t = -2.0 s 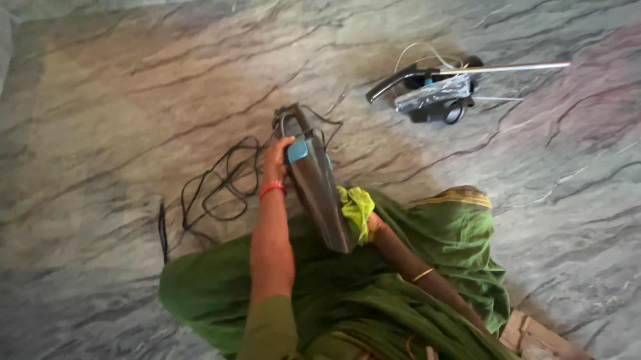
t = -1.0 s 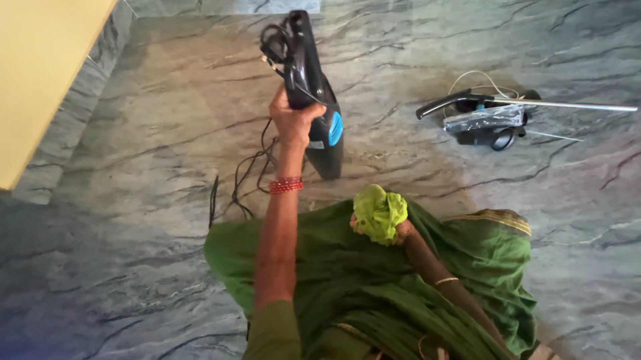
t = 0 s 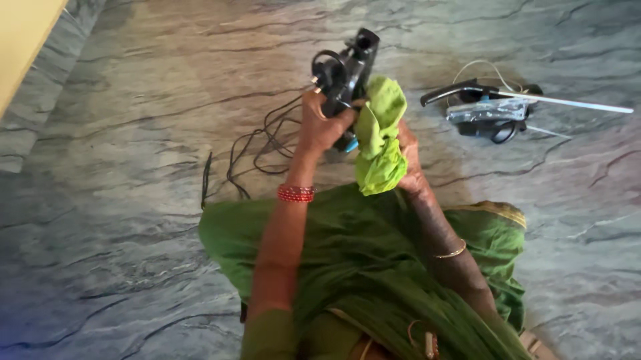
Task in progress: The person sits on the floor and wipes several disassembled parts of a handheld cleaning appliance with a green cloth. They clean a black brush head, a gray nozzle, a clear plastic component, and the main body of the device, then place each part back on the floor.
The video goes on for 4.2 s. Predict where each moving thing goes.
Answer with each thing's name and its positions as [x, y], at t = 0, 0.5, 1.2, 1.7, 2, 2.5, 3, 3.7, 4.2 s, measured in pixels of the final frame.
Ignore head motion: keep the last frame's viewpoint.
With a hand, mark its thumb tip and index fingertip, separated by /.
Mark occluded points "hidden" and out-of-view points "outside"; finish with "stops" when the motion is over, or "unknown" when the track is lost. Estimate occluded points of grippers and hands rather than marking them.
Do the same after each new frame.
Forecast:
black and blue handheld vacuum body: [349, 95] [379, 97] [367, 110] [358, 129] [364, 131] [376, 138] [388, 148] [395, 150] [402, 162]
green cloth: [381, 138] [430, 103] [460, 114] [399, 149] [402, 142] [411, 137] [525, 89] [466, 139] [455, 146]
black power cord: [262, 150] [262, 150] [262, 150] [262, 150] [262, 150] [262, 150] [324, 149] [308, 147] [308, 147]
left hand: [353, 109]/[359, 98] [381, 122]/[376, 104] [363, 125]/[356, 123] [350, 150]/[340, 118] [358, 154]/[350, 120] [371, 164]/[366, 127] [387, 172]/[396, 138] [391, 177]/[403, 153] [395, 187]/[413, 155]
right hand: [375, 139]/[377, 112] [403, 116]/[438, 86] [476, 105]/[443, 101] [405, 139]/[390, 136] [394, 139]/[390, 127] [399, 131]/[401, 115] [517, 76]/[521, 70] [456, 137]/[457, 132] [481, 167]/[456, 134]

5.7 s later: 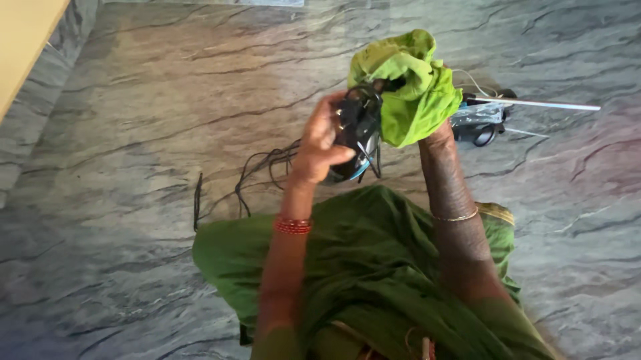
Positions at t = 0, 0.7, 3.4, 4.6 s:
black and blue handheld vacuum body: [359, 135] [355, 146] [334, 128] [453, 131]
green cloth: [408, 88] [404, 98] [362, 97] [529, 136]
black power cord: [262, 170] [257, 176] [288, 174] [272, 176]
left hand: [353, 150]/[348, 90] [346, 127]/[351, 99] [328, 242]/[322, 225] [181, 167]/[186, 177]
right hand: [408, 85]/[402, 62] [432, 78]/[393, 71] [363, 85]/[372, 83] [519, 123]/[552, 118]

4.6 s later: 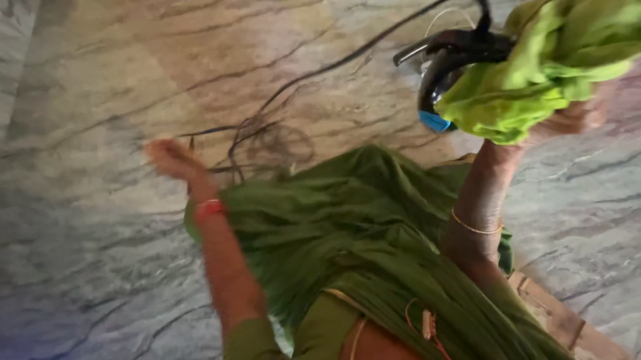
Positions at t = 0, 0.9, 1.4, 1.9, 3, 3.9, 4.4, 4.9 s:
black and blue handheld vacuum body: [451, 75] [349, 98] [354, 113] [344, 89] [321, 103] [361, 94] [376, 88] [406, 54]
green cloth: [541, 75] [399, 46] [390, 46] [374, 122] [356, 80] [397, 86] [394, 111] [384, 104]
black power cord: [255, 140] [144, 203] stops
left hand: [156, 139]/[162, 148] [211, 121]/[186, 61] [383, 12]/outside outside [273, 39]/[280, 39] [351, 43]/[342, 36] [370, 35]/[355, 37] [399, 8]/outside
right hand: [529, 60]/[571, 50] [384, 21]/[412, 6] [376, 37]/[395, 27] [360, 127]/[364, 110] [355, 85]/[354, 75] [391, 91]/[398, 71] [377, 116]/[403, 88] [358, 116]/[382, 88]

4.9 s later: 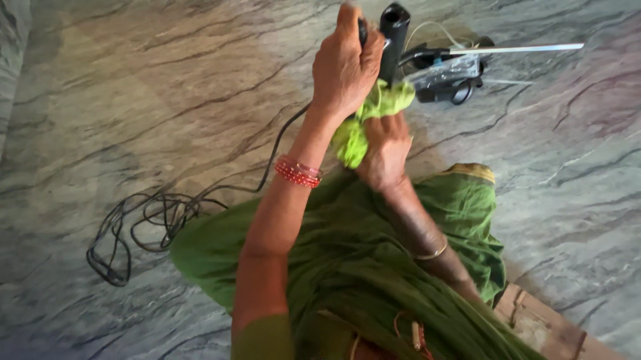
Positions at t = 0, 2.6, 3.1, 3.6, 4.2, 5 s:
black and blue handheld vacuum body: [386, 70] hidden hidden hidden [304, 73] [314, 91]
green cloth: [369, 118] [329, 168] [375, 104] [335, 139] [340, 110] [346, 88]
right hand: [344, 130]/[365, 103] [328, 174]/[327, 158] [371, 105]/[377, 88] [335, 127]/[332, 117] [346, 88]/[336, 84] [343, 86]/[341, 82]

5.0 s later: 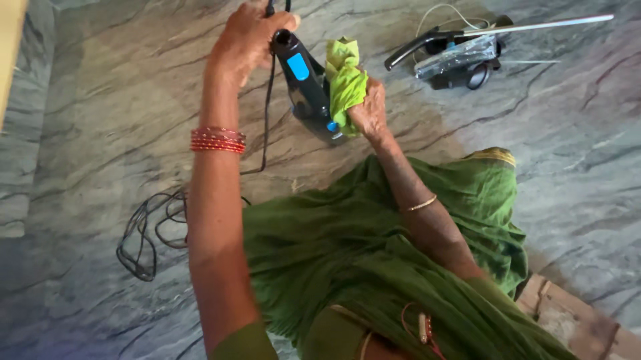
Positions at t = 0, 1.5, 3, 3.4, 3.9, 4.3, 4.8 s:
black and blue handheld vacuum body: [311, 92] [311, 110] [318, 85] [342, 130] [335, 90] [341, 102] [326, 98]
green cloth: [346, 84] [324, 60] [357, 87] [325, 55] [387, 65] [406, 37] [365, 90]
left hand: [291, 28]/[282, 33] [312, 64]/outside [340, 68]/[311, 40] [343, 58]/[333, 39] [341, 75]/[327, 48] [338, 90]/[325, 66] [313, 84]/[296, 60]
right hand: [342, 82]/[340, 78] [300, 72]/[325, 51] [336, 87]/[362, 66] [318, 78]/[343, 29] [388, 75]/[408, 49] [402, 45]/[415, 27] [362, 82]/[356, 71]

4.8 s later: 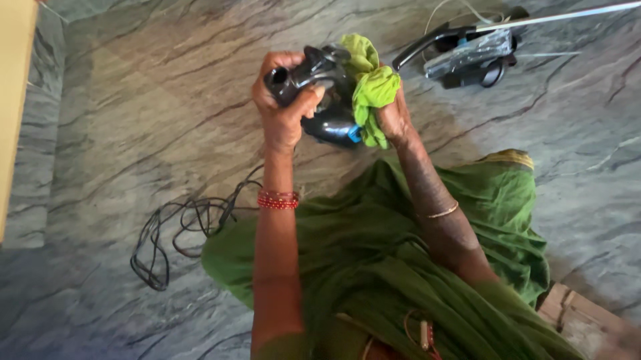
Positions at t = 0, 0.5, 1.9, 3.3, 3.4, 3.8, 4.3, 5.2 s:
black and blue handheld vacuum body: [329, 100] [331, 99] [335, 67] [333, 79] [334, 80] [326, 89] [314, 108] [312, 104]
green cloth: [371, 90] [376, 120] [364, 111] [364, 127] [362, 148] [383, 73] [377, 110] [365, 125]
left hand: [316, 86]/[298, 63] [323, 70]/[302, 50] [333, 25]/[314, 15] [322, 17]/[306, 20] [326, 15]/[307, 13] [325, 46]/[308, 26] [301, 90]/[287, 62] [300, 85]/[277, 70]
right hand: [367, 82]/[361, 71] [377, 115]/[371, 104] [355, 129]/[363, 110] [362, 124]/[372, 108] [371, 126]/[372, 117] [389, 75]/[378, 66] [383, 101]/[370, 92] [365, 116]/[359, 114]

